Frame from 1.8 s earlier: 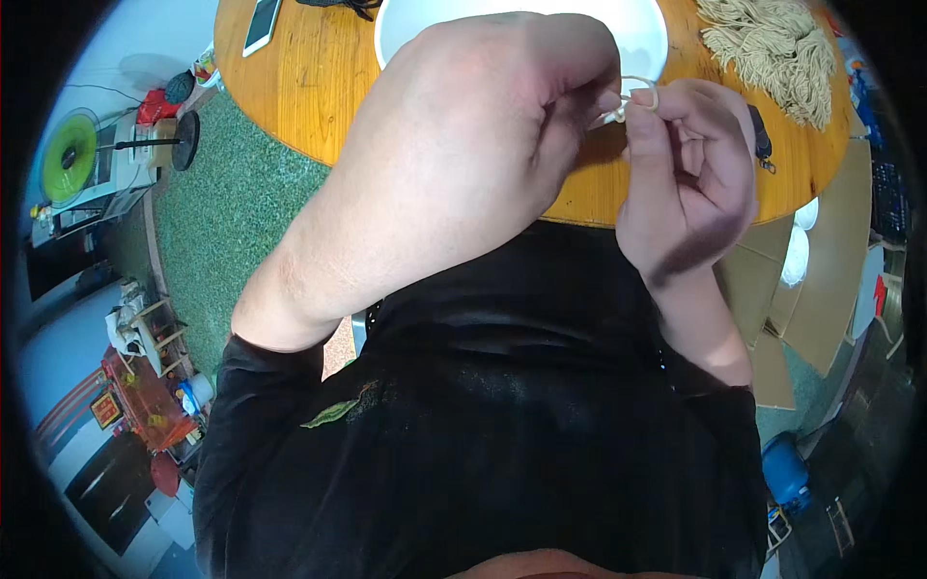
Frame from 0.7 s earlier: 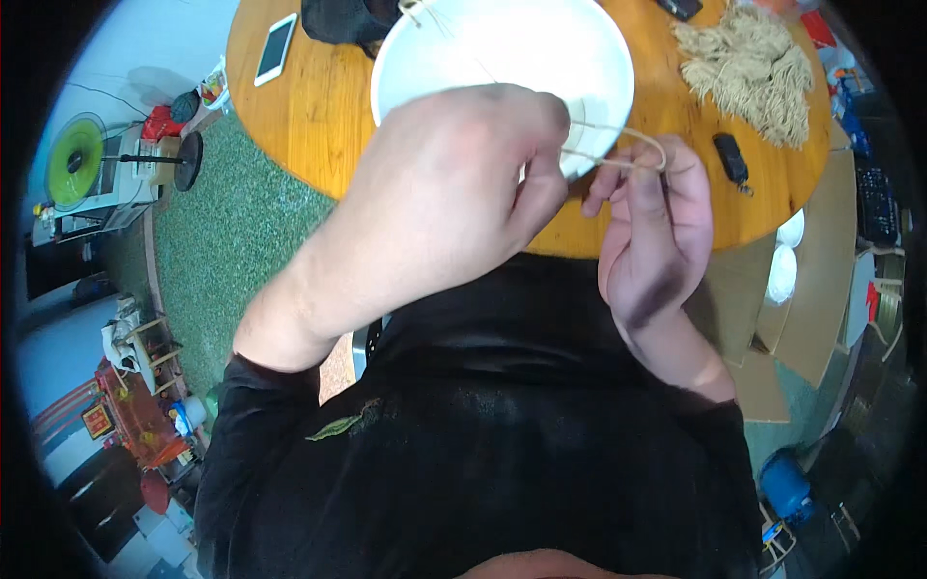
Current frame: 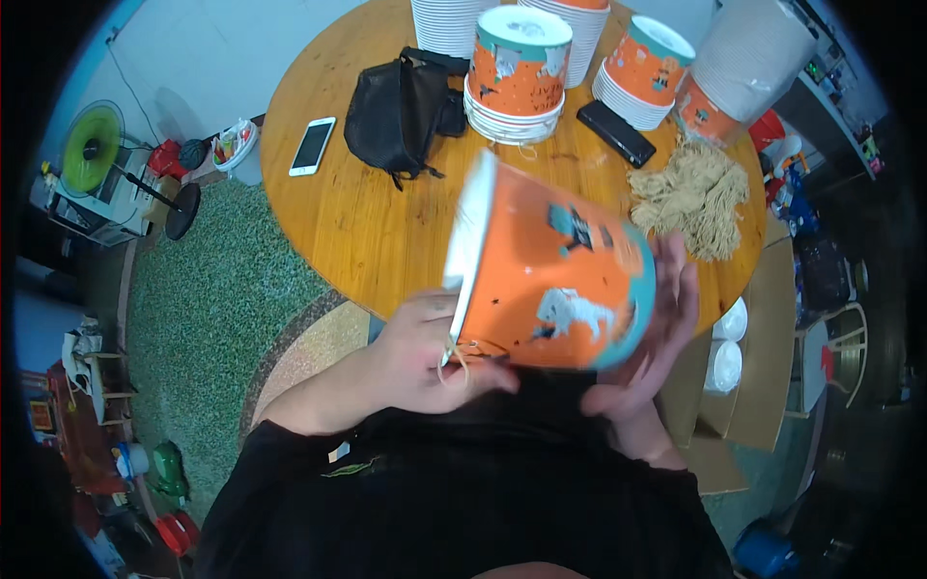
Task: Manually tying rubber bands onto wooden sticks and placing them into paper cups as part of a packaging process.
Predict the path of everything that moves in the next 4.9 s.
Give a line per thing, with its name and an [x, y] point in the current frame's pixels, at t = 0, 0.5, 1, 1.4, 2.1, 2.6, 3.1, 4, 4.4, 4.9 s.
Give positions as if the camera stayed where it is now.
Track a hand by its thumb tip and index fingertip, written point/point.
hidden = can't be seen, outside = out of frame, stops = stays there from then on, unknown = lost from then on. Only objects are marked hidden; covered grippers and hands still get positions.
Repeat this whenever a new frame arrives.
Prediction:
orange printed paper bucket: [550, 268] [629, 233] [537, 15] [499, 54] [511, 56] stops
beige twine string: [453, 365] [491, 257] hidden hidden hidden hidden hidden hidden hidden hidden
orange printed paper bucket: [649, 61] [649, 61] [649, 61] [649, 61] [637, 63] [641, 41] [653, 18] [616, 164] [630, 192] [598, 209]
orange printed paper bucket: hidden hidden hidden hidden hidden hidden [651, 55] [510, 183] [540, 198] [504, 215]
left hand: [522, 384]/[519, 343] [465, 316]/[451, 276] [511, 308]/[498, 257] [510, 304]/[501, 260] [504, 303]/[496, 267] [499, 300]/[495, 266] [499, 297]/[492, 266] [488, 206]/[542, 219] [508, 220]/[548, 239] [473, 229]/[505, 228]
right hand: [573, 409]/[689, 262] [677, 310]/[736, 184] [549, 3]/outside [477, 28]/outside [626, 37]/[680, 33] [635, 5]/outside outside [719, 143]/[692, 116] [707, 189]/[681, 168] [672, 214]/[678, 180]

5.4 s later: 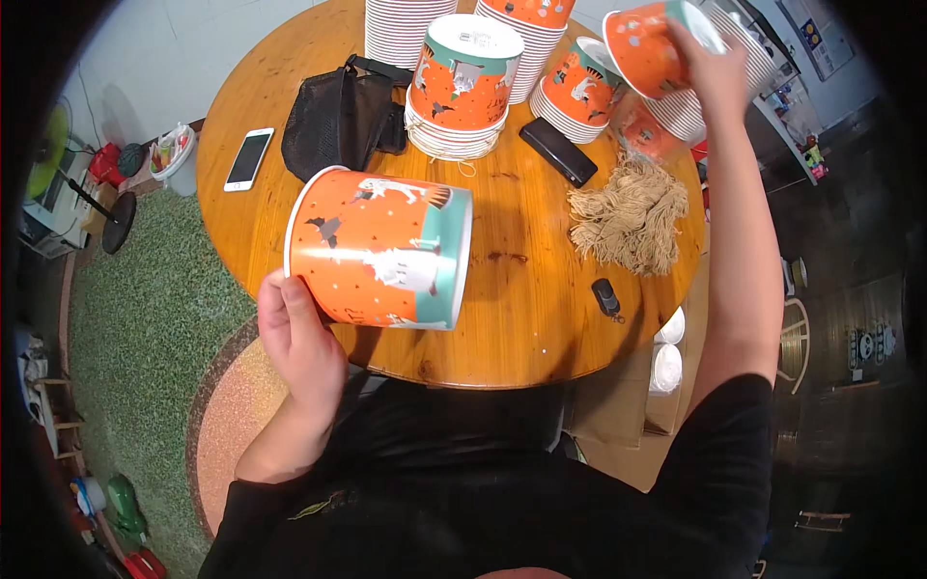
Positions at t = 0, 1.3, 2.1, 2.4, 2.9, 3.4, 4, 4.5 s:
orange printed paper bucket: [380, 249] [438, 235] [442, 243] [441, 251] [441, 251] [441, 251] [457, 268] [454, 268]
beige twine string: hidden [602, 237] [500, 325] [497, 334] [486, 367] [552, 356] [506, 338] [496, 333]
left hand: [286, 281]/[311, 273] [456, 318]/[474, 286] [473, 341]/[490, 294] [463, 349]/[473, 331] [462, 377]/[457, 361] [466, 393]/[453, 380] [471, 287]/[490, 276] [448, 295]/[477, 292]
right hand: [668, 30]/[723, 43] [610, 229]/[609, 228] [507, 332]/[510, 325] [502, 342]/[505, 332] [483, 395]/[487, 353] [465, 396]/[480, 389] [470, 317]/[486, 317] [465, 312]/[478, 315]

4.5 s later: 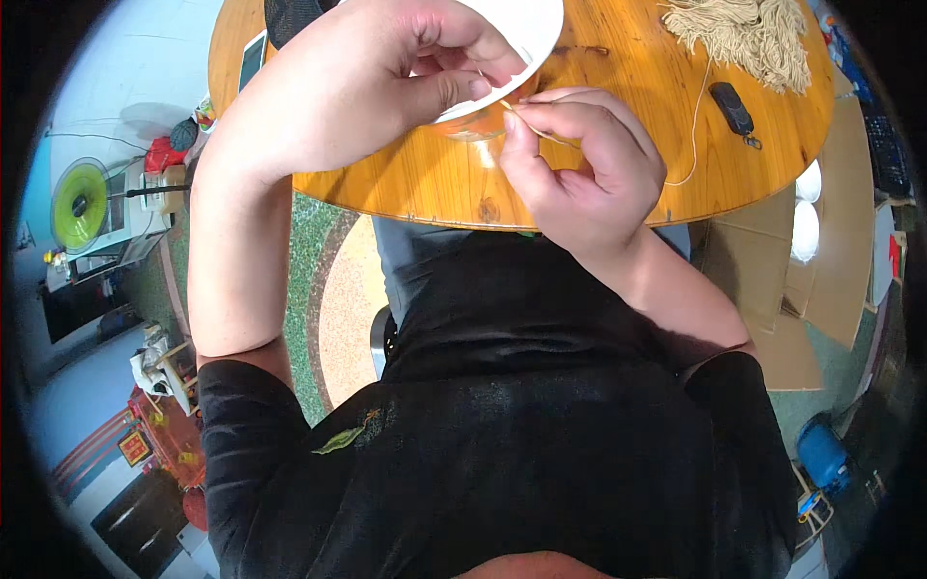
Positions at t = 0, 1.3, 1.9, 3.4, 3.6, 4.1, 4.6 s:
orange printed paper bucket: [478, 61] [488, 60] [479, 54] [500, 54] [510, 61] [544, 49] [547, 50]
beige twine string: [565, 143] [551, 135] [538, 99] [533, 85] [542, 77] [561, 60] [554, 78]
left hand: [466, 95]/[514, 82] [473, 106]/[485, 100] [520, 92]/[532, 89] [546, 100]/[525, 37] [547, 106]/[530, 30] [528, 89]/[517, 31] [529, 91]/[527, 67]
right hand: [512, 119]/[528, 117] [507, 119]/[523, 117] [535, 114]/[538, 110] [545, 71]/[535, 60] [551, 64]/[543, 44] [551, 114]/[563, 84] [550, 107]/[558, 97]

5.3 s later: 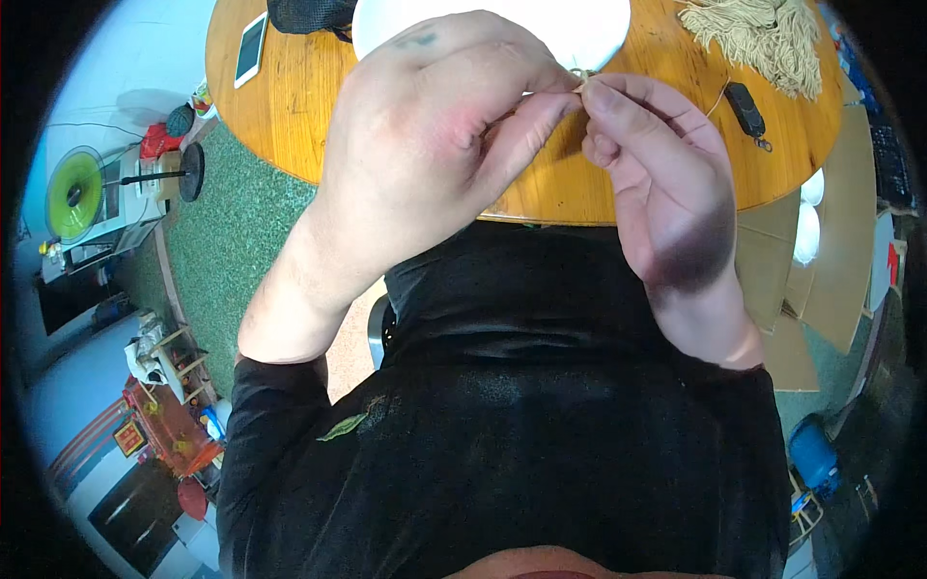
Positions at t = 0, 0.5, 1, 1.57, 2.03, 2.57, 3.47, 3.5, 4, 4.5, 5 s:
orange printed paper bucket: [495, 22] [485, 20] [488, 29] [472, 22] [510, 21] [527, 12] [536, 15] stops
beige twine string: [581, 83] [561, 88] [572, 83] [586, 89] [556, 120] [590, 84] [566, 45] [566, 45] [588, 57] [618, 47] [670, 68]
left hand: [563, 111]/[563, 88] [527, 98]/[529, 85] [475, 107]/[486, 100] [490, 127]/[490, 115] [507, 89]/[529, 57] [562, 73]/[580, 37] [529, 67]/[503, 1] [528, 69]/[500, 4] [555, 82]/[527, 25] [584, 67]/[594, 8] [620, 108]/[633, 46]
right hand: [622, 96]/[576, 89] [574, 109]/[589, 93] [611, 80]/[621, 79] [597, 120]/[614, 103] [551, 135]/[547, 128] [573, 124]/[579, 117] [587, 79]/[576, 68] [589, 79]/[578, 66] [588, 86]/[572, 83] [623, 81]/[600, 79] [665, 83]/[636, 80]

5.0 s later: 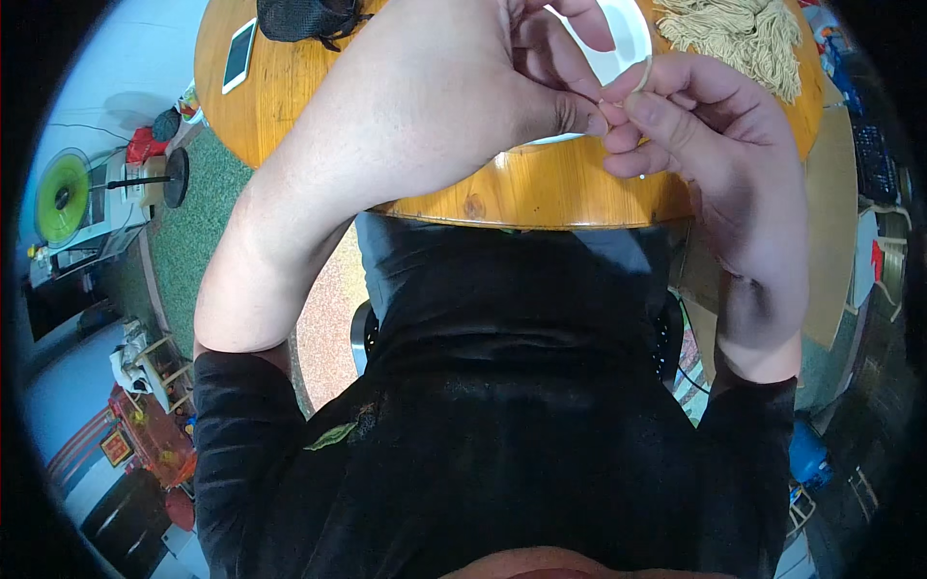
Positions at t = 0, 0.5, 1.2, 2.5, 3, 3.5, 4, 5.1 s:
orange printed paper bucket: [579, 55] [579, 55] [579, 55] [579, 55] [591, 91] [598, 95] [593, 101] [580, 104]
beige twine string: [642, 77] [649, 105] [633, 101] [646, 78] [640, 76] [639, 87] [637, 86] [619, 96]
left hand: [592, 116]/[606, 57] [603, 121]/[616, 58] [600, 109]/[604, 53] [608, 90]/[617, 86] [617, 74]/[616, 87] [622, 83]/[619, 91] [619, 82]/[621, 90] [617, 79]/[616, 74]
right hand: [636, 92]/[610, 89] [650, 119]/[622, 93] [637, 123]/[627, 91] [651, 101]/[649, 67] [655, 95]/[641, 61] [661, 99]/[649, 63] [654, 101]/[650, 69] [639, 97]/[660, 59]

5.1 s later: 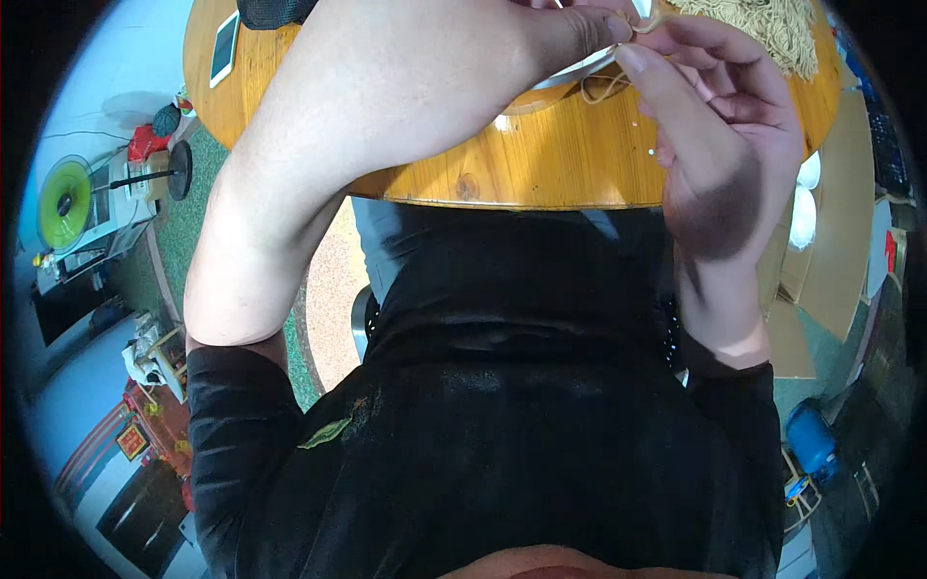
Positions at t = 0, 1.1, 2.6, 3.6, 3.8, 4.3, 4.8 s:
orange printed paper bucket: [572, 69] [578, 28] [613, 29] [625, 30] [615, 26] [603, 23] [598, 38]
beige twine string: [620, 61] [624, 63] [631, 59] [634, 62] [632, 54] [621, 46] [653, 80]
left hand: [615, 40]/[614, 34] [618, 53]/[638, 30] [590, 57]/[605, 41] [581, 53]/[592, 51] [608, 40]/[612, 39] [565, 50]/[572, 38] [497, 27]/[512, 21]
right hand: [643, 62]/[666, 20] [656, 50]/[670, 23] [638, 72]/[681, 96] [626, 90]/[663, 113] [637, 90]/[679, 122] [638, 80]/[693, 101] [693, 88]/[752, 112]

